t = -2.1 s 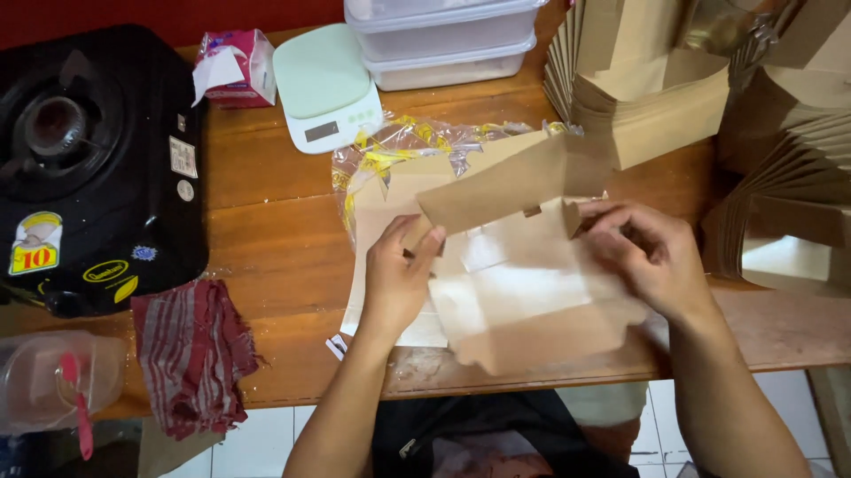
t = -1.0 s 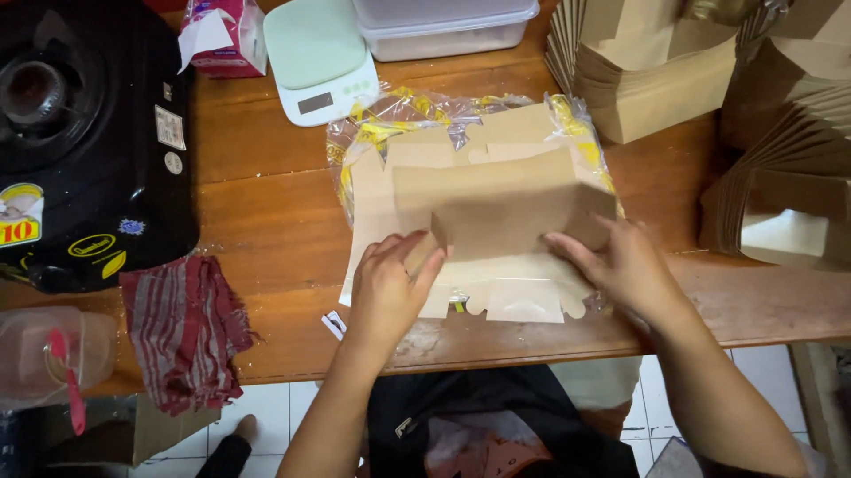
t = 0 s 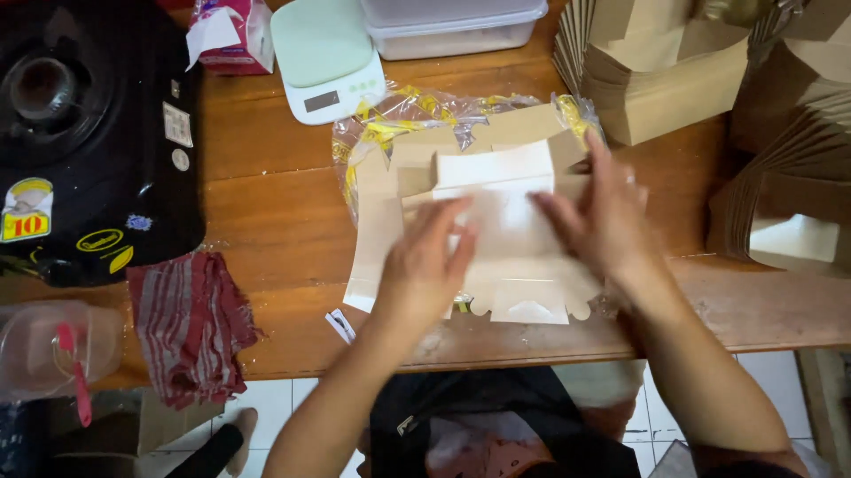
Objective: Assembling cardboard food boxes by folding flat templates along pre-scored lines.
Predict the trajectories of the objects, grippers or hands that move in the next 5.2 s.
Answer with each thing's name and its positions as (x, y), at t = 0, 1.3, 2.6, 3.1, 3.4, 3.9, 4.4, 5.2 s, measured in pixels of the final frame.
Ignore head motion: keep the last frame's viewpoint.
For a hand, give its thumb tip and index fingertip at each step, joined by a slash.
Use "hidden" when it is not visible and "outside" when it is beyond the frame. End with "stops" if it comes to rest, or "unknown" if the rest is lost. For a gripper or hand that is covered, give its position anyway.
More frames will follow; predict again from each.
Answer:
brown cardboard food box template: (499, 210) (486, 223) (490, 162) (496, 145) (492, 150) (495, 151) (491, 151) (475, 149)
left hand: (474, 231)/(471, 202) (431, 225)/(439, 215) (441, 179)/(399, 121) (542, 156)/(535, 145) (537, 170)/(531, 163) (539, 203)/(532, 204) (532, 209)/(515, 209) (531, 193)/(535, 184)
right hand: (537, 198)/(593, 130) (539, 208)/(525, 202) (572, 140)/(581, 138) (555, 167)/(567, 156) (573, 160)/(570, 148) (567, 183)/(562, 177) (564, 190)/(561, 176) (550, 187)/(559, 181)

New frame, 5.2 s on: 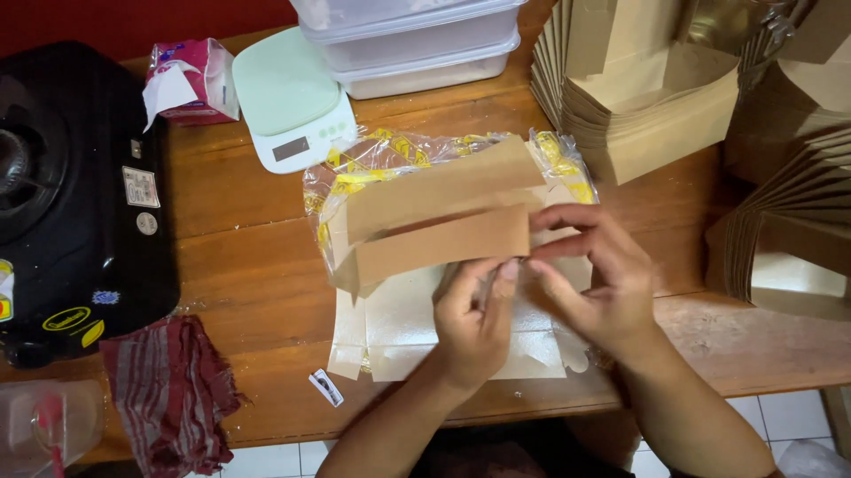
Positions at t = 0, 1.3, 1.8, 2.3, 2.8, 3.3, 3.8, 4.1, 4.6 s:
brown cardboard food box template: (443, 220) (490, 198) (493, 191) (502, 189) (492, 189) (491, 184) (482, 200) (490, 211) (490, 224)
left hand: (506, 267)/(510, 256) (491, 270)/(491, 248) (493, 264)/(497, 272) (505, 280)/(505, 271) (506, 272)/(501, 265) (508, 266)/(500, 265) (527, 285)/(508, 248) (507, 278)/(485, 246) (524, 288)/(499, 253)
right hand: (526, 260)/(536, 252) (538, 266)/(557, 261) (528, 259)/(545, 253) (529, 259)/(551, 251) (532, 260)/(544, 259) (533, 252)/(538, 246) (526, 277)/(531, 265) (517, 289)/(528, 258) (526, 284)/(524, 271)

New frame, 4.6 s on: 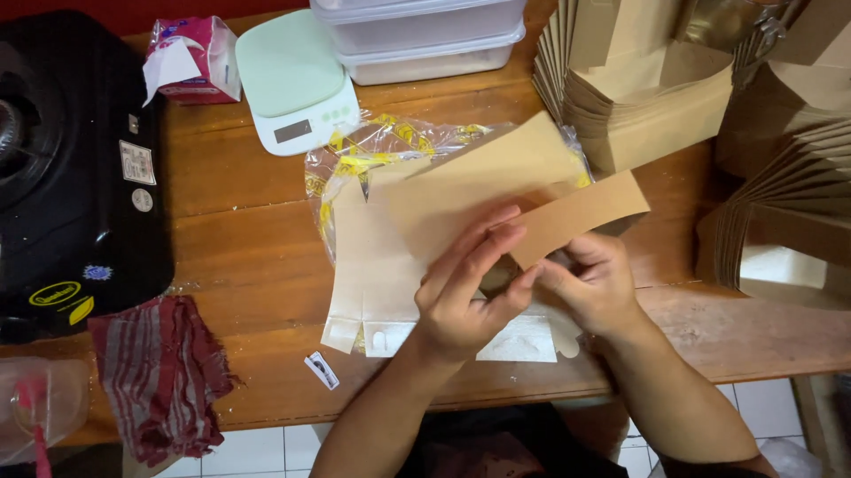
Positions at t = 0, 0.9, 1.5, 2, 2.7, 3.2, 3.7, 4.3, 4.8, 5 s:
brown cardboard food box template: (505, 202) (483, 247) (469, 282) (456, 260) (466, 231) (470, 218) (507, 238) (485, 244) (460, 209) (413, 205)
left hand: (542, 258)/(520, 223) (373, 247)/(362, 202) (385, 207)/(365, 174) (596, 352)/(548, 294) (564, 328)/(527, 272) (496, 287)/(480, 272) (484, 307)/(484, 303) (475, 298)/(476, 268) (477, 275)/(466, 232) (465, 264)/(433, 217)
right hand: (534, 266)/(532, 254) (569, 253)/(616, 189) (512, 239)/(550, 155) (504, 251)/(530, 254) (521, 236)/(549, 250) (522, 234)/(545, 219) (514, 318)/(505, 317) (512, 308)/(496, 305) (498, 389)/(496, 271) (508, 310)/(497, 274)

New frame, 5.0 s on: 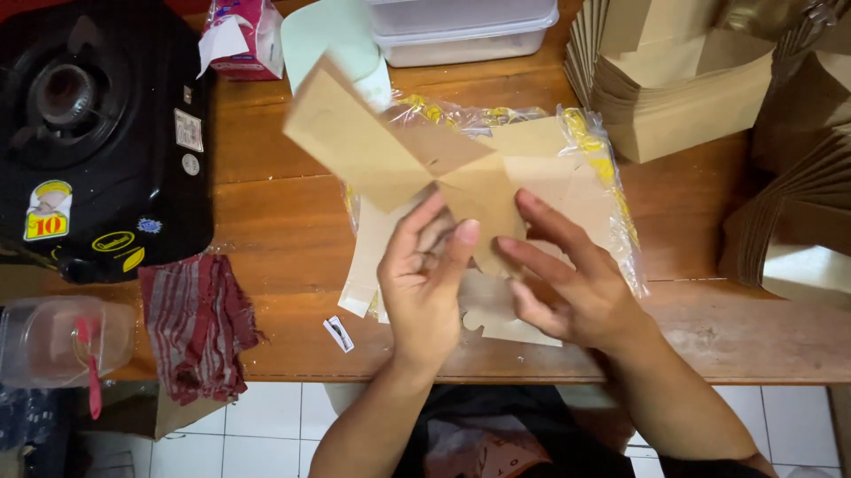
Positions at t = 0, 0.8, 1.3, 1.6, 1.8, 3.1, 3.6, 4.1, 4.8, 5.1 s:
brown cardboard food box template: (425, 173) (431, 228) (436, 242) (434, 239) (400, 244) (573, 258) (536, 185) (531, 191) (512, 197) (519, 226)
left hand: (471, 231)/(445, 186) (514, 267)/(487, 220) (508, 264)/(488, 222) (505, 267)/(466, 223) (494, 249)/(474, 217) (578, 216)/(553, 221) (555, 222)/(543, 240) (562, 239)/(558, 243) (583, 246)/(568, 263) (595, 242)/(606, 259)
right hand: (510, 279)/(500, 242) (527, 248)/(543, 244) (528, 242)/(544, 229) (525, 261)/(516, 244) (560, 244)/(532, 215) (621, 253)/(603, 210) (603, 251)/(597, 221) (584, 229)/(614, 231) (574, 242)/(586, 217) (611, 201)/(622, 182)

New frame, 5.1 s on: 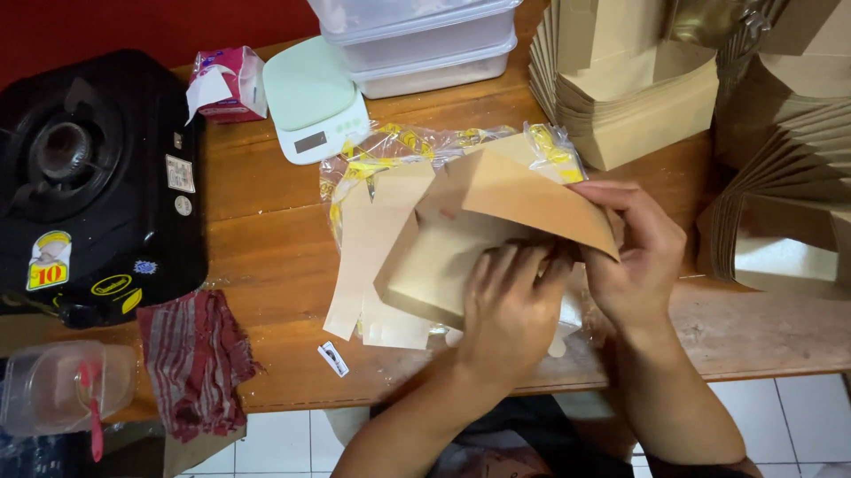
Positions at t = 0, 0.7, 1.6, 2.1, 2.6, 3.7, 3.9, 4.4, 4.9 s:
brown cardboard food box template: (485, 239) (464, 192) (459, 204) (458, 202) (469, 206) (477, 302) (475, 304) (479, 302) (481, 298)
left hand: (554, 248)/(568, 264) (497, 240)/(505, 233) (497, 247)/(486, 244) (494, 244)/(491, 223) (504, 261)/(510, 242) (417, 281)/(384, 227) (409, 275)/(404, 227) (431, 281)/(431, 236) (426, 277)/(417, 241)
right hand: (570, 209)/(577, 190) (541, 244)/(546, 183) (519, 242)/(531, 201) (519, 228)/(528, 202) (520, 244)/(532, 213) (524, 249)/(522, 223) (529, 247)/(519, 220) (507, 269)/(500, 232) (515, 262)/(509, 223)

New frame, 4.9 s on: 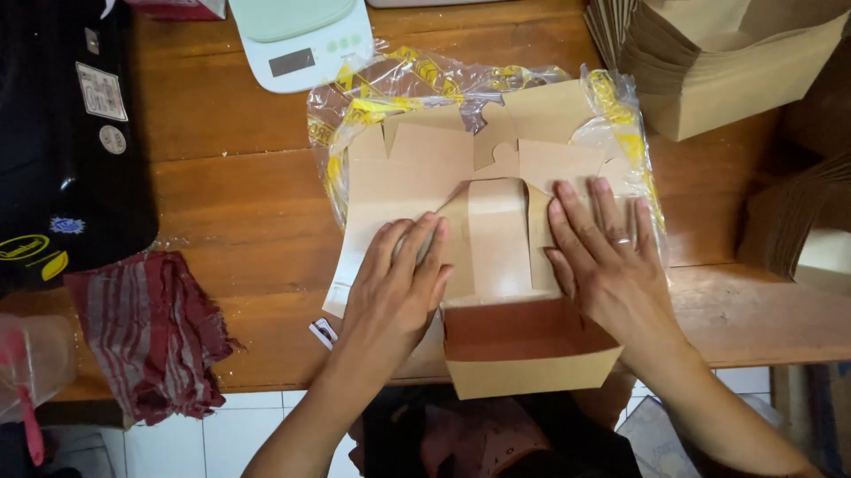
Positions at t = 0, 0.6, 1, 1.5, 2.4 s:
brown cardboard food box template: (516, 292) (514, 294) (514, 314) (575, 333) outside
left hand: (451, 265)/(445, 224) (467, 242)/(463, 183) (459, 251)/(443, 217) (509, 371)/(489, 370) outside
right hand: (552, 248)/(552, 203) (526, 229)/(512, 181) (561, 236)/(603, 167) (664, 366)/(639, 345) outside

